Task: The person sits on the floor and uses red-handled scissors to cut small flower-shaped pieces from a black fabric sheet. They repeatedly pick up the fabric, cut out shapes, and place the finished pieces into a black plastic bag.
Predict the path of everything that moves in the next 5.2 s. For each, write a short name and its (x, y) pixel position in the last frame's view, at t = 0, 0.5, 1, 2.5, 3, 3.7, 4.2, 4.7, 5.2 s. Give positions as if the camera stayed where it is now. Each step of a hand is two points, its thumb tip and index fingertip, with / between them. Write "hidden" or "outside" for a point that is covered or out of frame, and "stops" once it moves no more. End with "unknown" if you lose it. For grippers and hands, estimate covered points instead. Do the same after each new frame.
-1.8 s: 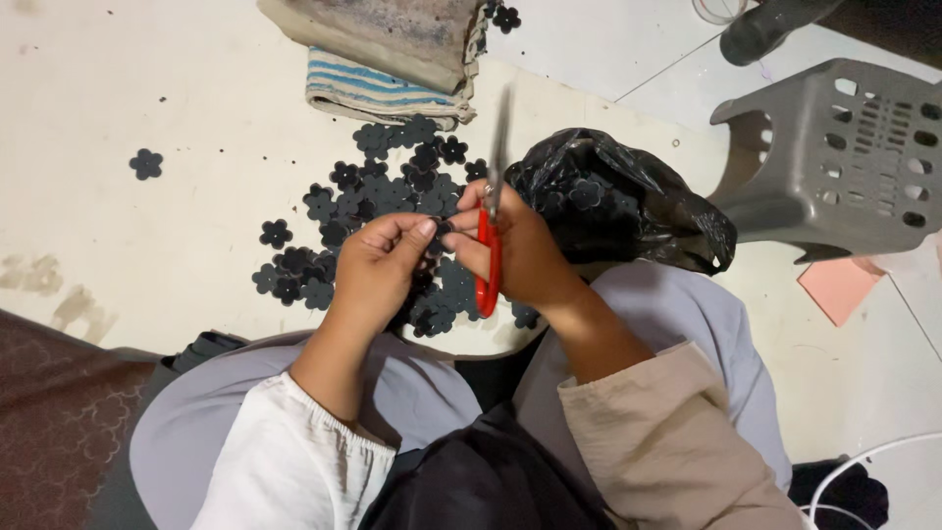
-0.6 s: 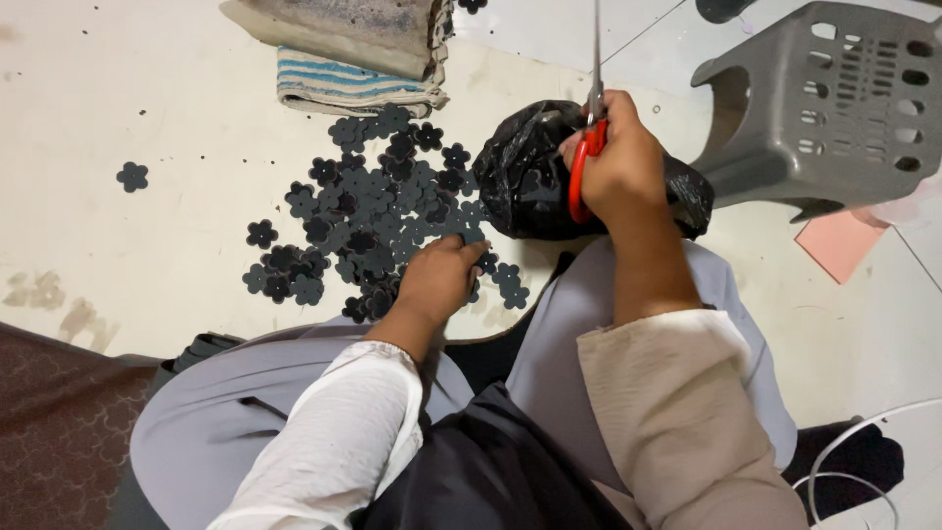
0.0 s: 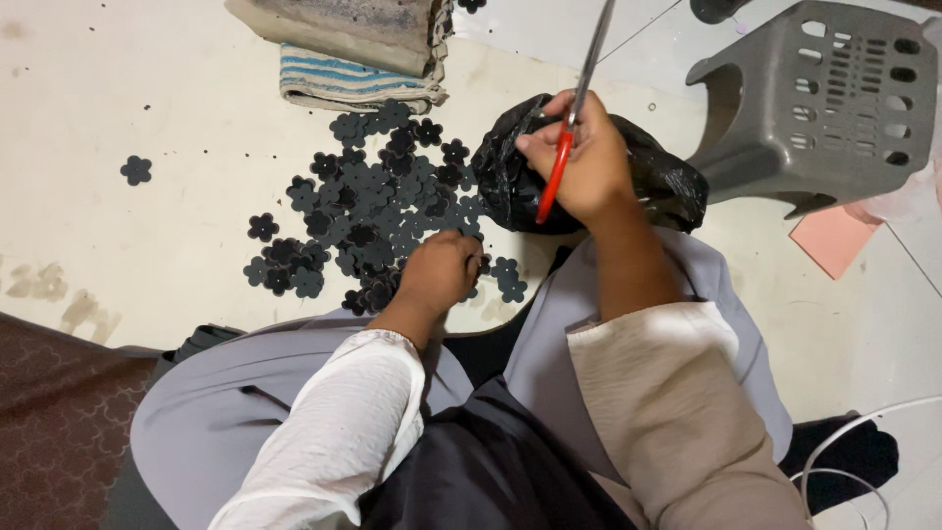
red-handled scissors: (570, 127) (467, 168) (466, 152) (483, 140) (497, 128) (609, 107) (551, 118) (491, 156) (467, 158)
black fabric flower: (481, 261) (405, 208) (415, 199) (419, 174) (426, 174) hidden hidden hidden hidden
black fabric flower: hidden hidden hidden hidden hidden hidden (435, 230) (426, 225) (409, 179)
left hand: (478, 257)/(483, 250) (396, 214)/(394, 209) (380, 175)/(408, 196) (416, 192)/(411, 180) (408, 196)/(415, 182) (416, 205)/(408, 199) (441, 253)/(434, 235) (442, 248)/(428, 240) (405, 194)/(408, 186)
right hand: (521, 143)/(547, 112) (425, 213)/(436, 169) (427, 204)/(436, 167) (440, 177)/(456, 149) (443, 162)/(470, 134) (561, 126)/(596, 102) (509, 142)/(535, 116) (462, 186)/(477, 154) (429, 198)/(442, 164)

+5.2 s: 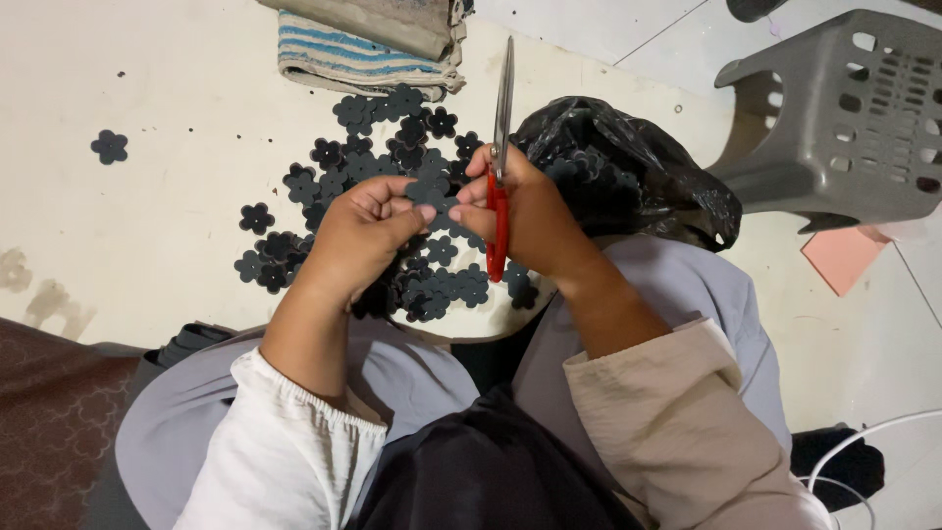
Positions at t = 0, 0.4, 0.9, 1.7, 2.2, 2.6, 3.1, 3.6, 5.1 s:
red-handled scissors: (497, 172) (492, 175) (502, 166) (495, 176) (498, 174) (510, 165) (525, 158) (525, 158) (677, 130)
black fabric flower: (430, 190) (430, 214) (438, 208) (439, 217) (439, 222) (442, 216) (449, 189) (458, 186) hidden
left hand: (426, 208)/(428, 198) (439, 214)/(426, 207) (436, 203)/(436, 208) (431, 214)/(437, 215) (425, 215)/(439, 216) (433, 190)/(448, 214) (435, 201)/(437, 188) (429, 195)/(434, 168) (534, 288)/(534, 262)
right hand: (454, 216)/(469, 178) (451, 220)/(465, 182) (464, 209)/(474, 173) (454, 222)/(467, 183) (458, 219)/(470, 181) (467, 209)/(481, 170) (477, 182)/(495, 160) (477, 195)/(496, 157) (618, 137)/(655, 107)

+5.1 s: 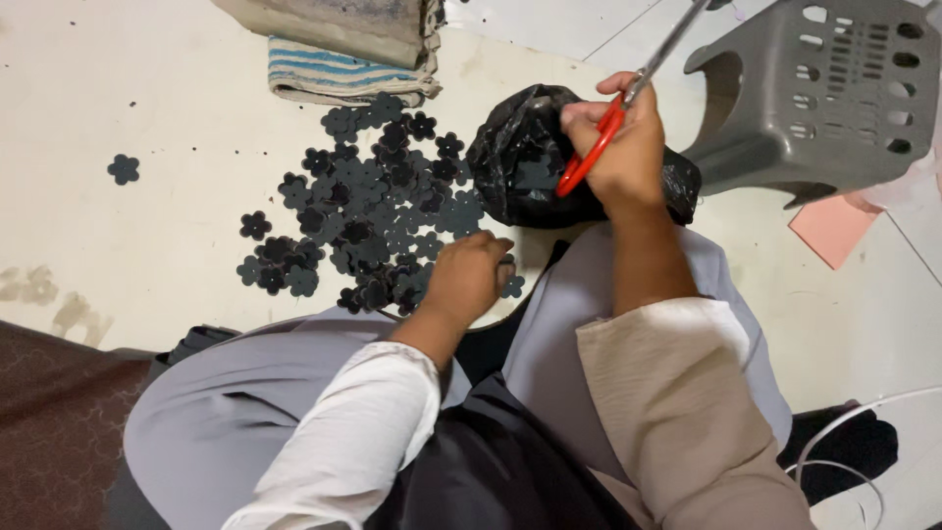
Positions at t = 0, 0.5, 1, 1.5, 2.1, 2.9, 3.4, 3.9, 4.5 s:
red-handled scissors: (624, 103) (603, 106) (463, 179) (451, 176) (469, 167) (471, 167) (468, 164) (481, 155) (483, 158)
black fabric flower: (506, 265) (499, 276) (389, 221) (393, 204) (409, 214) (419, 202) (421, 200) (430, 193) (435, 202)
left hand: (511, 269)/(510, 244) (495, 292)/(493, 275) (376, 212)/(382, 197) (387, 188)/(403, 197) (408, 225)/(402, 215) (409, 297)/(391, 285) (452, 305)/(455, 305) (450, 419)/(481, 388) (494, 427)/(488, 425)
right hand: (571, 115)/(602, 84) (548, 115)/(582, 85) (422, 229)/(433, 189) (418, 221)/(427, 184) (432, 204)/(445, 179) (438, 202)/(443, 175) (437, 195)/(440, 169) (440, 186)/(449, 160) (438, 186)/(448, 158)

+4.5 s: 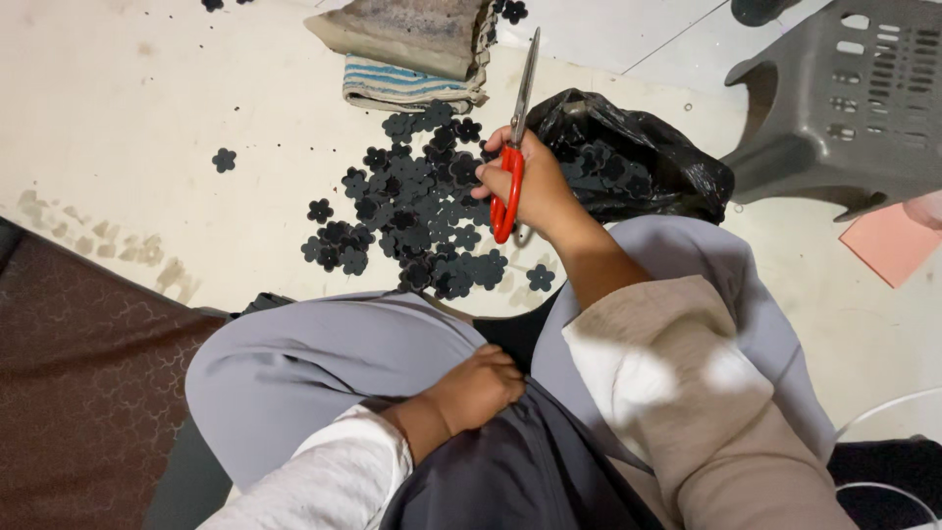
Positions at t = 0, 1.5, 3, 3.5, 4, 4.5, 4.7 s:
black fabric flower: (540, 277) (540, 277) (498, 205) (458, 190) (458, 185) stops
left hand: (513, 402)/(509, 400) (461, 173)/(457, 176) (503, 223)/(500, 222) (464, 201)/(465, 198) (458, 197)/(460, 183) stops
right hand: (474, 167)/(484, 142) (483, 182)/(496, 150) (492, 169)/(503, 133) (471, 181)/(483, 149) stops

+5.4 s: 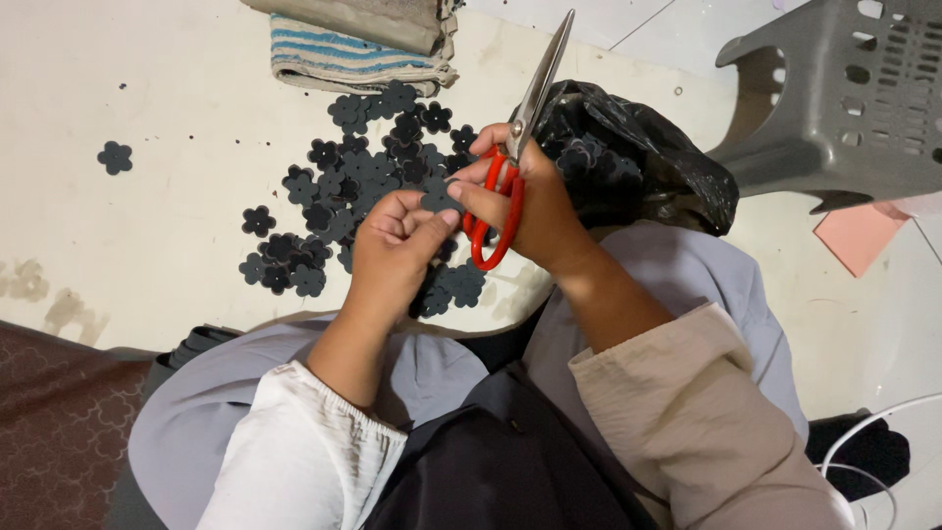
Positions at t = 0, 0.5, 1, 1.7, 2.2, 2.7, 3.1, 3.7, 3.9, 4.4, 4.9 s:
red-handled scissors: (512, 153) (517, 153) (510, 155) (662, 135) (632, 118) (558, 154) (487, 191) (502, 165) (521, 162) (534, 161) (525, 160)
left hand: (445, 214)/(442, 206) (421, 202)/(422, 190) (434, 207)/(426, 183) (463, 251)/(469, 239) (487, 243)/(480, 199) (493, 241)/(484, 207) (498, 242)/(488, 221) (421, 228)/(424, 220) (410, 214)/(411, 200) (412, 209)/(408, 207) (409, 216)/(418, 185)
right hand: (460, 190)/(478, 150) (468, 186)/(483, 162) (463, 201)/(477, 159) (620, 164)/(652, 141) (596, 143)/(624, 113) (518, 177)/(537, 135) (469, 219)/(477, 174) (457, 193)/(466, 176) (461, 202)/(481, 165) (485, 179)/(494, 153) (462, 201)/(486, 159)

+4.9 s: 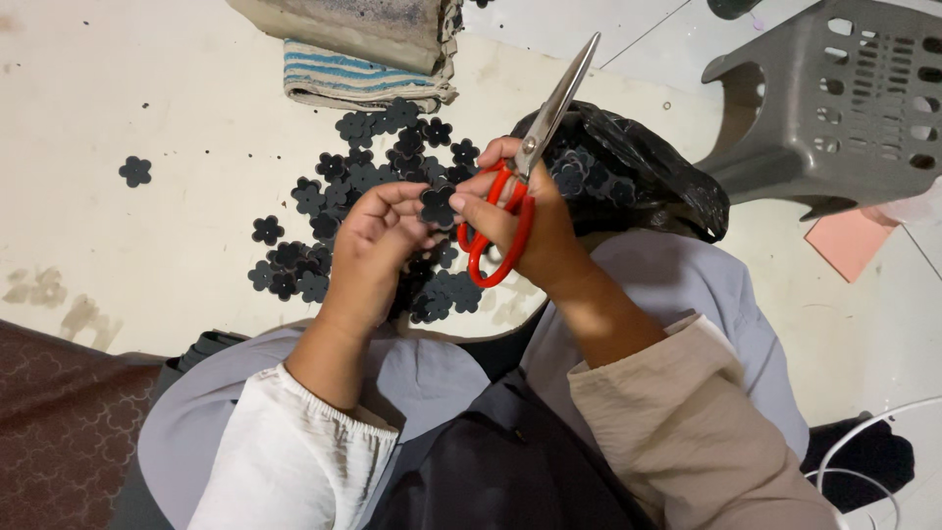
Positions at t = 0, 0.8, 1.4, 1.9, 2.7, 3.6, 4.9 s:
red-handled scissors: (521, 165) (459, 218) (441, 226) (436, 228) (438, 227) (437, 229) (488, 172)
black fabric flower: (439, 205) (399, 196) (379, 210) (383, 211) (383, 210) (381, 214) (419, 207)
left hand: (412, 217)/(421, 189) (386, 192)/(390, 183) (366, 194)/(369, 201) (370, 193)/(372, 200) (369, 191)/(370, 201) (369, 192)/(370, 203) (406, 206)/(418, 202)
right hand: (462, 204)/(484, 165) (432, 264)/(443, 222) (428, 253)/(415, 234) (424, 257)/(416, 237) (423, 250)/(421, 244) (426, 253)/(421, 248) (441, 219)/(453, 178)

